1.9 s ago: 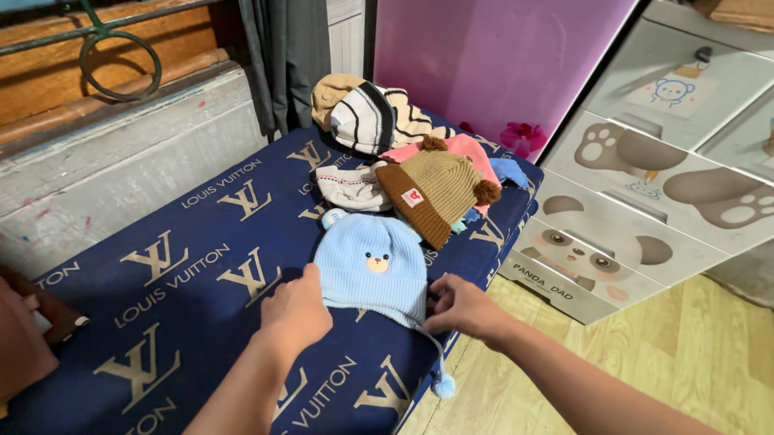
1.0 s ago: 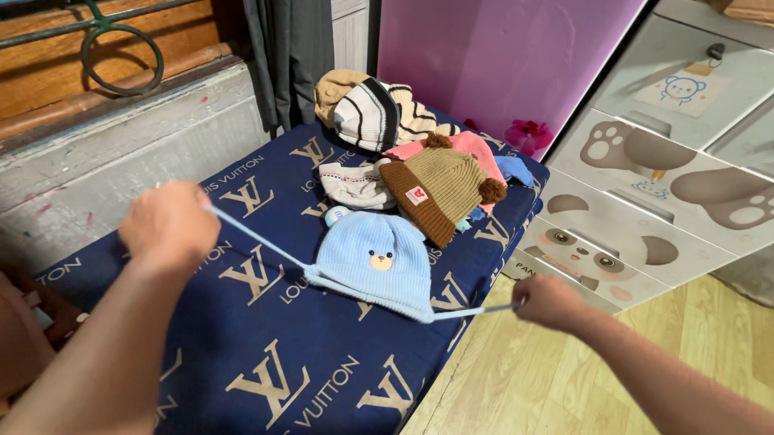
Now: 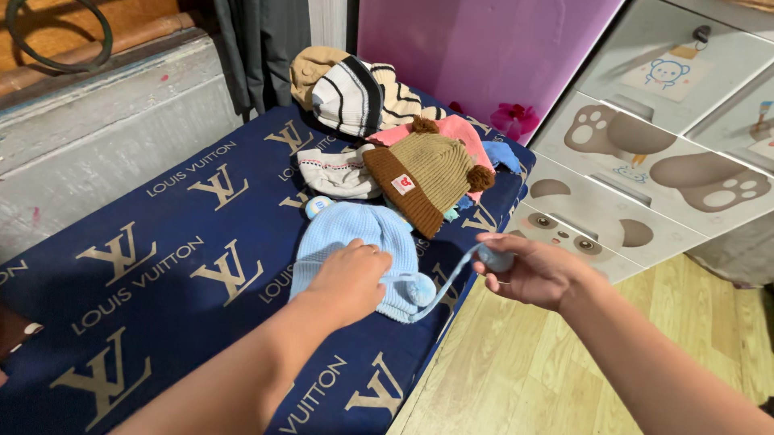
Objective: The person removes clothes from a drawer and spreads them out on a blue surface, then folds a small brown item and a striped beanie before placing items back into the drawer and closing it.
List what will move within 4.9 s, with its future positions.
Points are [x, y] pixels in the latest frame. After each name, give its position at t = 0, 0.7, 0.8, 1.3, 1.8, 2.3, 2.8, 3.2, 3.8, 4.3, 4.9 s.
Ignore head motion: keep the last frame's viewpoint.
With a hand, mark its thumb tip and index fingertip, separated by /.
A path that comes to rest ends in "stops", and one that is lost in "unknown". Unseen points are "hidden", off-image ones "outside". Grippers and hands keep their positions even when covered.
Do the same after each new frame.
light blue bear beanie with pom-pom strings: [366, 242] [381, 254] [382, 251] [348, 248] [348, 240] [382, 268] stops
brown and tan pom-pom beanie: [423, 176] [423, 176] [423, 176] [423, 176] [423, 176] [428, 169] [427, 145] [358, 224] [361, 258] [364, 254] [362, 260]
left hand: [380, 288]/[383, 274] [356, 261]/[355, 227] [368, 289]/[370, 257] [352, 285]/[364, 257] [357, 264]/[371, 227] [382, 276]/[373, 229] [379, 276]/[378, 235] [286, 197]/[320, 214] [315, 265]/[306, 260] [368, 263]/[347, 214] [317, 243]/[288, 222]
right hand: [490, 242]/[482, 240] [490, 253]/[490, 250] [486, 251]/[489, 247] [404, 201]/[402, 202] [385, 262]/[375, 243] [442, 204]/[440, 208] [458, 124]/[435, 121] [410, 224]/[396, 227] [408, 281]/[412, 274] [373, 282]/[379, 230] [395, 262]/[409, 252]

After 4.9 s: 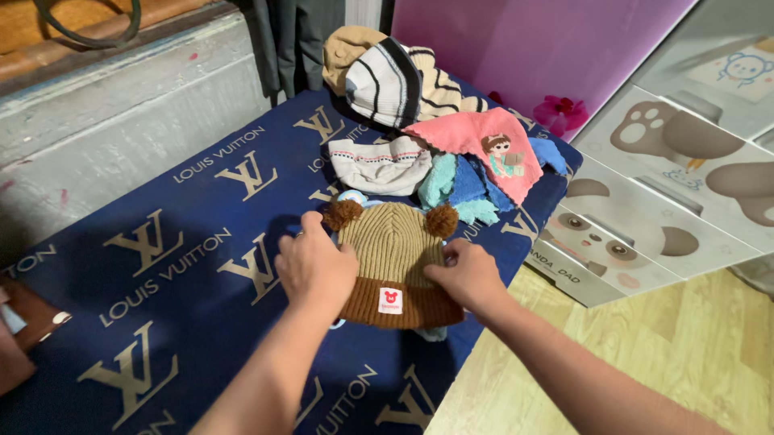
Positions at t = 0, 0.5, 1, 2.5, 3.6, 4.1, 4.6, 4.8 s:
brown and tan pom-pom beanie: [391, 263] [491, 157] [598, 151] [483, 162] stops
cream striped beanie with bear patch: [438, 89] [438, 89] [438, 89] [448, 31] [754, 121] [715, 203] [594, 189] [557, 165]
left hand: [347, 246]/[318, 222] [357, 185]/[355, 178] [403, 184]/[407, 187] [454, 52]/[437, 42] [702, 86]/[607, 37] [612, 232]/[609, 131] [493, 157]/[519, 148] [448, 134]/[476, 138]
right hand: [427, 270]/[443, 259] [567, 132]/[531, 120] [654, 134]/[617, 128] [523, 207]/[527, 174] outside [743, 227]/[717, 156] [703, 177]/[646, 190] [636, 157]/[643, 194]

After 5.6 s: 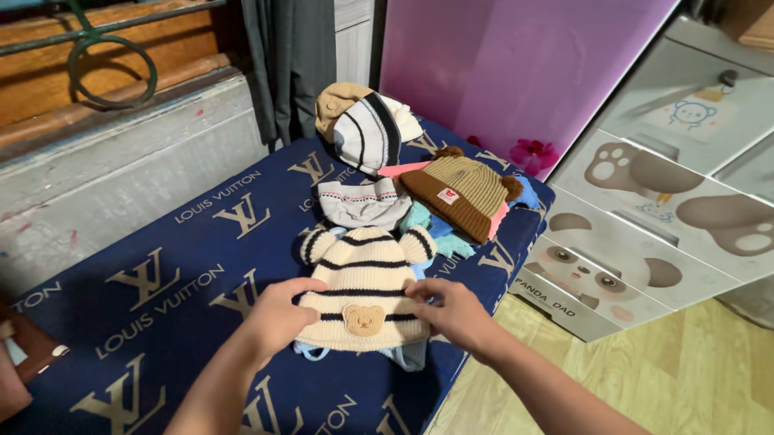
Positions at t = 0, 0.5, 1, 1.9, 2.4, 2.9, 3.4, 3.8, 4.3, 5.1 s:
cream striped beanie with bear patch: [365, 290] [357, 283] [368, 277] [362, 282] [380, 282] [372, 284] [351, 285] [360, 282] [362, 277] [414, 276]
left hand: [315, 318]/[327, 288] [313, 305]/[327, 268] [359, 342]/[382, 292] [386, 350]/[367, 302] [390, 288]/[381, 240] [390, 297]/[383, 247] [368, 284]/[365, 246] [354, 272]/[335, 233] [371, 262]/[353, 230] [391, 227]/[362, 198]
right hand: [413, 310]/[408, 298] [409, 329]/[405, 289] [416, 339]/[404, 289] [415, 338]/[406, 298] [417, 333]/[419, 319] [403, 327]/[421, 332] [375, 294]/[379, 245] [410, 294]/[428, 246] [388, 298]/[397, 254] [460, 258]/[455, 213]

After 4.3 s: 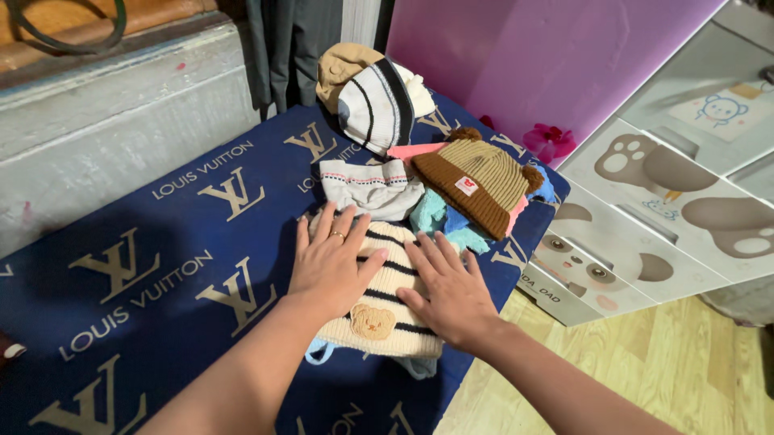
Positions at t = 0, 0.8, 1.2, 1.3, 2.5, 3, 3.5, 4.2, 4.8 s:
cream striped beanie with bear patch: [387, 284] [350, 274] stops
white beanie with black and grey stripes: [376, 106] [376, 106] [376, 106] [376, 106] [358, 107] [397, 89] [400, 154] [400, 154] [415, 168]
tan cap: [341, 68] [341, 68] [341, 68] [341, 68] [333, 77] [352, 103] [375, 136] stops
small white cloth: [418, 93] [418, 93] [418, 93] [418, 93] [410, 93] [444, 31] [437, 163] stops
cream cloth with blue print: hidden hidden hidden hidden [375, 60] [374, 66] [373, 72] [501, 56] [479, 160]
left hand: [382, 252]/[363, 214] [409, 215]/[376, 180] [488, 190]/[467, 172] [490, 183]/[470, 165] [379, 107]/[378, 80] [396, 52]/[405, 25] [381, 106]/[366, 85] [474, 13]/outside [415, 172]/[389, 143]
right hand: [399, 292]/[410, 243] [484, 256]/[483, 206] [564, 211]/[566, 172] [572, 203]/[573, 169] [498, 201]/[494, 173] [496, 200]/[493, 172] [497, 198]/[492, 172] [499, 199]/[494, 171] [533, 179]/[520, 159]

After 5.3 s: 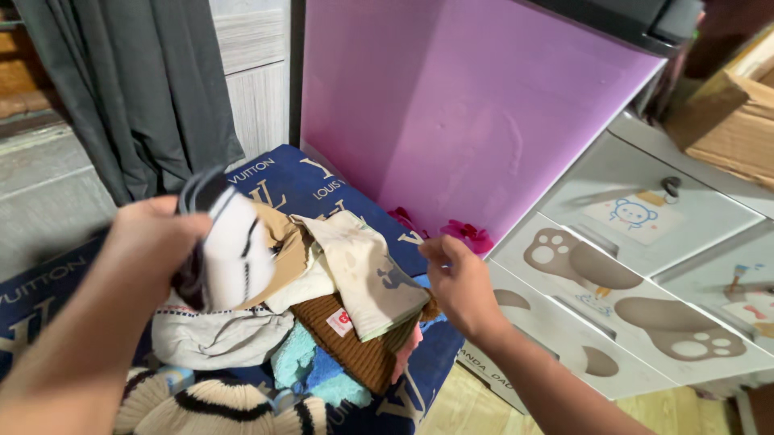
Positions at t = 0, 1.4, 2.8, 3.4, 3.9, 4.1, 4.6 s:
white beanie with black and grey stripes: [224, 248] outside outside outside outside outside outside
left hand: [214, 225]/[219, 219] outside [173, 413]/[222, 376] outside outside/[160, 416] [165, 430]/[168, 409] outside/[187, 401]
right hand: [432, 264]/[426, 250] outside/[761, 419] outside outside outside outside outside

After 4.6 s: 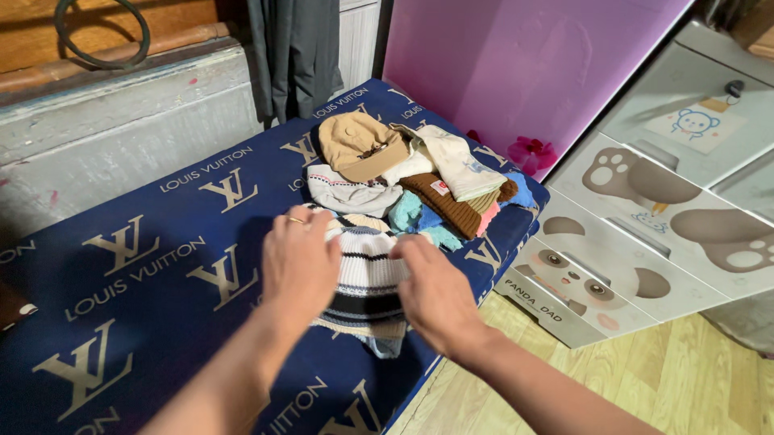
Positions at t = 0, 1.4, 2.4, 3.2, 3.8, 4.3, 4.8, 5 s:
light grey beanie with stitched stripes: [351, 192] [351, 192] [351, 196] [323, 161] [463, 76] [599, 96] [666, 83] [706, 76]
left hand: [340, 242]/[329, 218] [329, 269]/[300, 253] [307, 191]/[299, 185] [301, 134]/[309, 125] outside outside outside outside
right hand: [409, 284]/[399, 255] [372, 308]/[370, 256] [385, 310]/[377, 254] [412, 296]/[409, 262] [548, 55]/[524, 73] outside/[694, 1] outside outside

